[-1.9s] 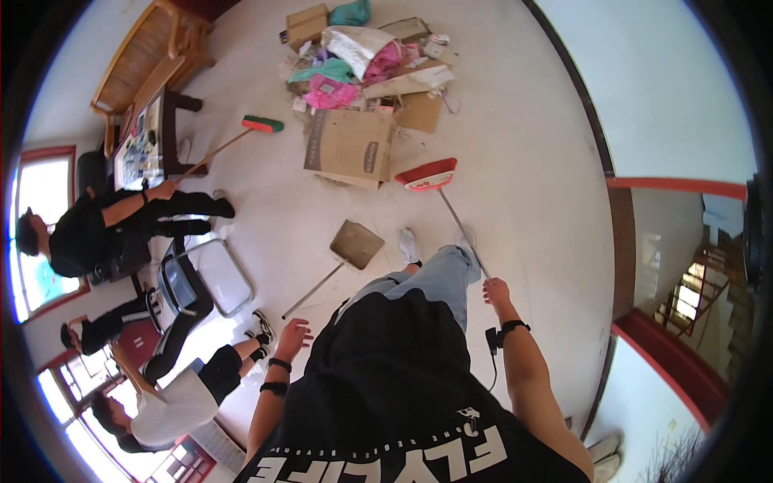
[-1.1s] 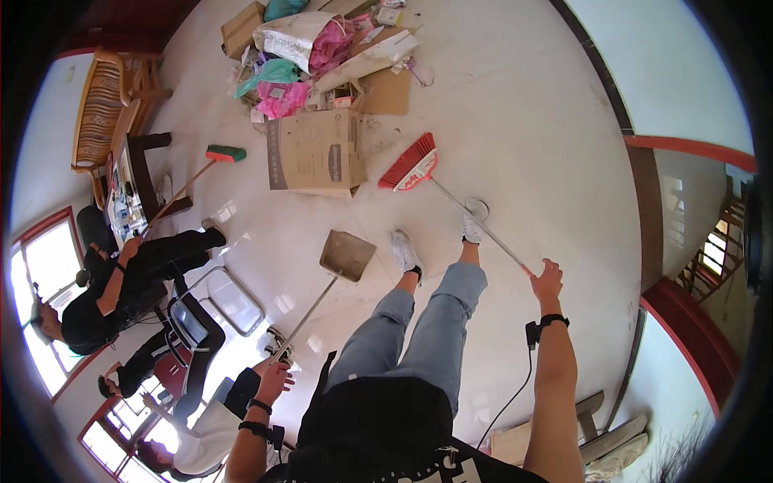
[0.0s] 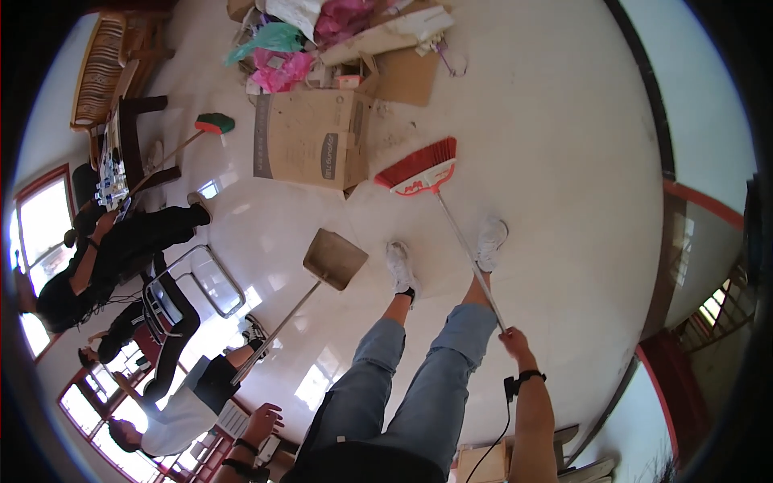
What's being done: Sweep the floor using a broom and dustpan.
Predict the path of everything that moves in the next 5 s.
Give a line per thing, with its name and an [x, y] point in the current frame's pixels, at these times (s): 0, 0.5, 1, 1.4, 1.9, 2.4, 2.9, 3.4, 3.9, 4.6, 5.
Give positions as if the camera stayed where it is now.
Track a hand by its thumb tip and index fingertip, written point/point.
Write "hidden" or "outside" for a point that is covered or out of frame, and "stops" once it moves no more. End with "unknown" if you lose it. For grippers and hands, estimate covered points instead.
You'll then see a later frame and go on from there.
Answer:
red broom with metal handle: [455, 227] [402, 258] [391, 353] [420, 360] [426, 342] [413, 275] [439, 350] [423, 264] [430, 321] [422, 312] [431, 260]
left hand: [277, 416]/[281, 412] [260, 443]/[264, 437] [252, 436]/[257, 431] [237, 433]/[242, 428] [246, 444]/[251, 439] [248, 453]/[253, 447] [249, 447]/[254, 441] [263, 462]/[267, 454] [256, 453]/[262, 447] [256, 457]/[261, 450] [271, 462]/[276, 455]
right hand: [502, 333]/[507, 334] [463, 366]/[470, 366] [442, 423]/[455, 427] [439, 415]/[451, 417] [447, 419]/[455, 421] [428, 368]/[439, 367] [457, 421]/[463, 422] [436, 356]/[444, 359] [448, 398]/[446, 412] [442, 389]/[453, 389] [439, 341]/[448, 346]

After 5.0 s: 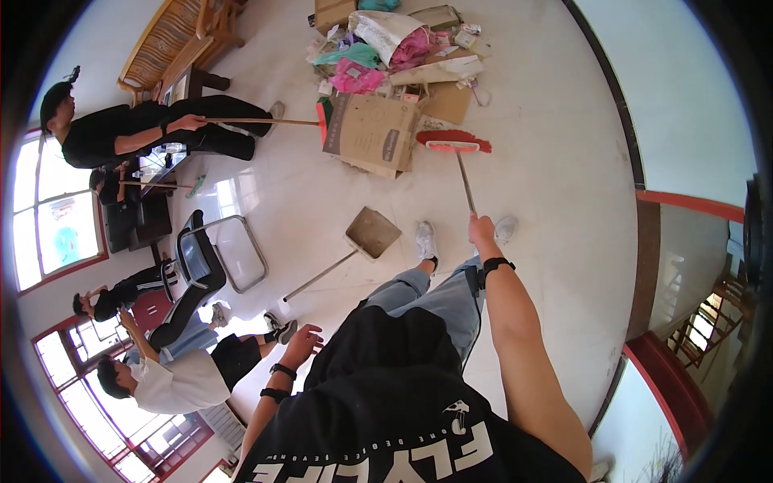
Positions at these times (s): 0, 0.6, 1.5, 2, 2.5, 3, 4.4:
red broom with metal handle: [464, 174] [464, 210] [340, 211] [353, 199] [404, 208] [426, 216] [460, 206]
left hand: [314, 337]/[320, 332] [300, 326]/[306, 322] [301, 349]/[307, 344] [302, 351]/[308, 344] [296, 334]/[303, 328] [298, 329]/[303, 324] [300, 325]/[306, 320]
right hand: [472, 212]/[476, 225] [495, 271]/[500, 286] [381, 232]/[401, 239] [381, 217]/[395, 221] [446, 244]/[459, 252] [471, 271]/[483, 286] [485, 264]/[488, 279]

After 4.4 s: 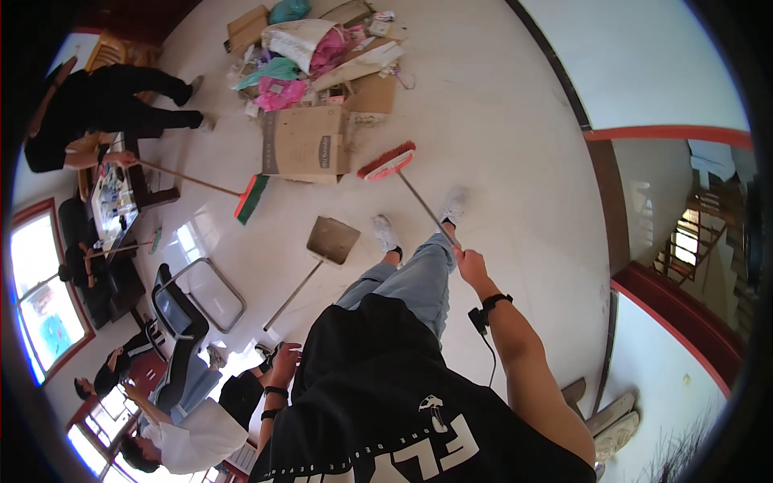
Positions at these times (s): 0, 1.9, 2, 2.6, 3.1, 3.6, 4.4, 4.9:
red broom with metal handle: [418, 197] [406, 171] [406, 156] [436, 212] [417, 182] [398, 157] [425, 199] [401, 154]
left hand: [297, 352]/[301, 345] [309, 361]/[310, 358] [311, 361]/[313, 358] [309, 355]/[308, 351] [311, 364]/[314, 360] stops
right hand: [456, 247]/[464, 261] [429, 214]/[436, 227] [423, 193]/[429, 206] [462, 263]/[467, 278] [440, 224]/[448, 233] [418, 202]/[426, 216] [450, 249]/[456, 263] [424, 198]/[431, 211]

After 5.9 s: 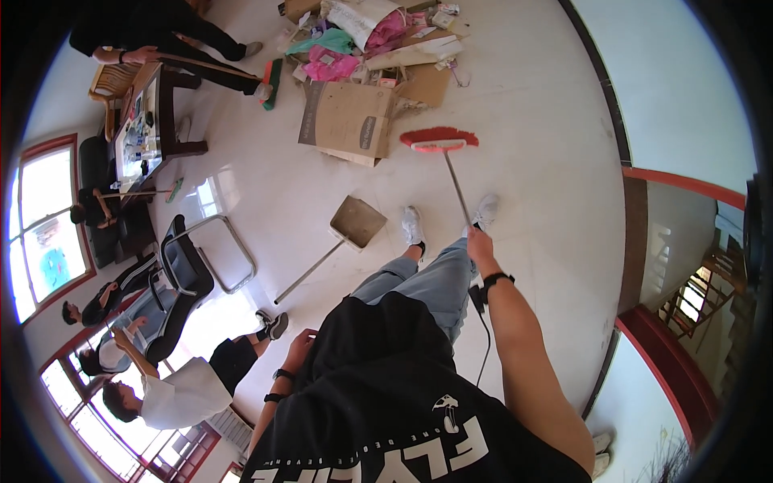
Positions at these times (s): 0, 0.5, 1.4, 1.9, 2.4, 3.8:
red broom with metal handle: [454, 179] [443, 151] [441, 178] [439, 143] [465, 227] [505, 362]
left hand: [316, 340]/[318, 334] [318, 339]/[320, 334] [315, 339]/[319, 334] [315, 342]/[320, 334] [290, 305]/[295, 303] [385, 326]/[390, 319]
right hand: [470, 227]/[474, 239] [458, 201]/[461, 219] [459, 222]/[465, 235] [460, 184]/[467, 199] [479, 294]/[477, 310] [507, 376]/[504, 379]

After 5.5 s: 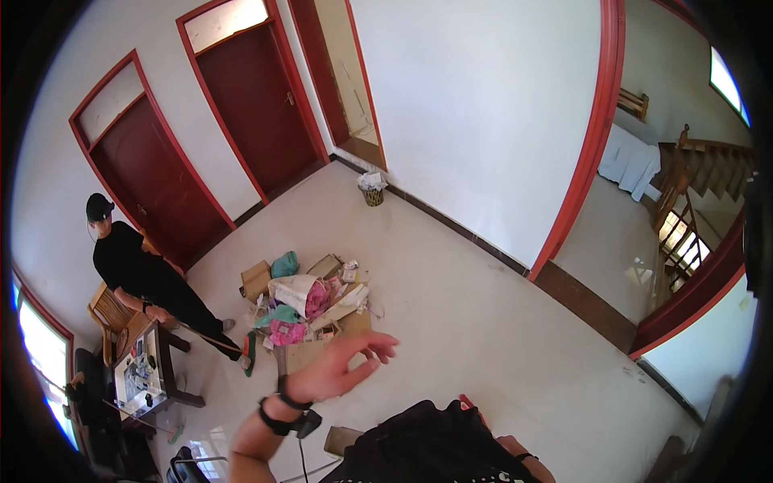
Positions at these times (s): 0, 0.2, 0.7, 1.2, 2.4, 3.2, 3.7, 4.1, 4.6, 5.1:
red broom with metal handle: [476, 413] [474, 410] [451, 407] [457, 397] [377, 373] [381, 353] [362, 329] [383, 357] [366, 328] [380, 348]
left hand: [374, 366]/[389, 351] outside [450, 412]/[468, 401] [337, 404]/[335, 396] [251, 418]/[259, 399] [242, 429]/[236, 410] [240, 432]/[238, 417] [245, 431]/[244, 419] [252, 445]/[249, 432] [250, 431]/[247, 418]
right hand: [492, 443]/[496, 447] [493, 436]/[496, 439] [495, 455]/[496, 458] [497, 444]/[499, 449] [402, 394]/[402, 390] [410, 396]/[408, 384] [385, 360]/[392, 366] [408, 398]/[415, 404] [375, 353]/[383, 363] [407, 383]/[411, 391]

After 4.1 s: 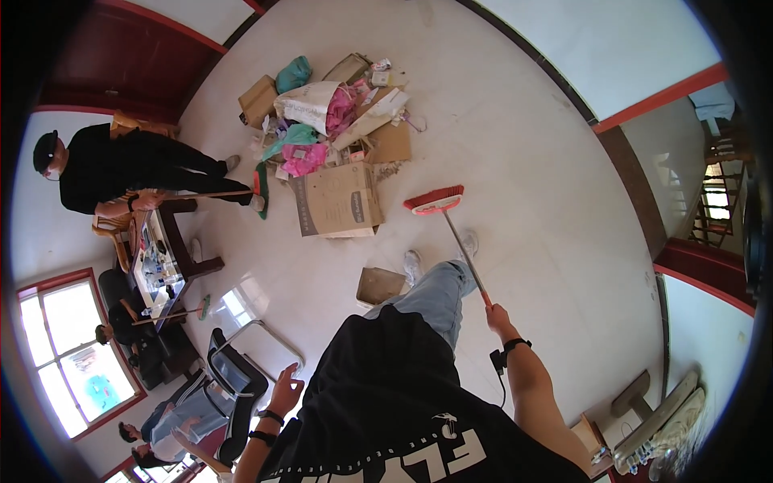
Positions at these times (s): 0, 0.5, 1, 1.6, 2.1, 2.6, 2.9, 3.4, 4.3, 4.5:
red broom with metal handle: [458, 239] [442, 200] [455, 225] [454, 227] [438, 199] [463, 248] [456, 223] [447, 196] [449, 242] [443, 227]
left hand: [302, 383]/[296, 366] [313, 395]/[304, 378] [306, 379]/[298, 360] [312, 385]/[306, 369] [312, 386]/[309, 370] [315, 383]/[310, 367] [310, 379]/[309, 365] [312, 370]/[313, 357] [309, 352]/[307, 339] [307, 368]/[304, 356]
right hand: [486, 304]/[490, 310] [455, 242]/[461, 251] [487, 282]/[487, 291] [484, 281]/[486, 276] [463, 243]/[467, 251] [491, 311]/[495, 317] [486, 279]/[492, 282] [483, 244]/[487, 251] [477, 297]/[477, 284] [478, 285]/[473, 268]

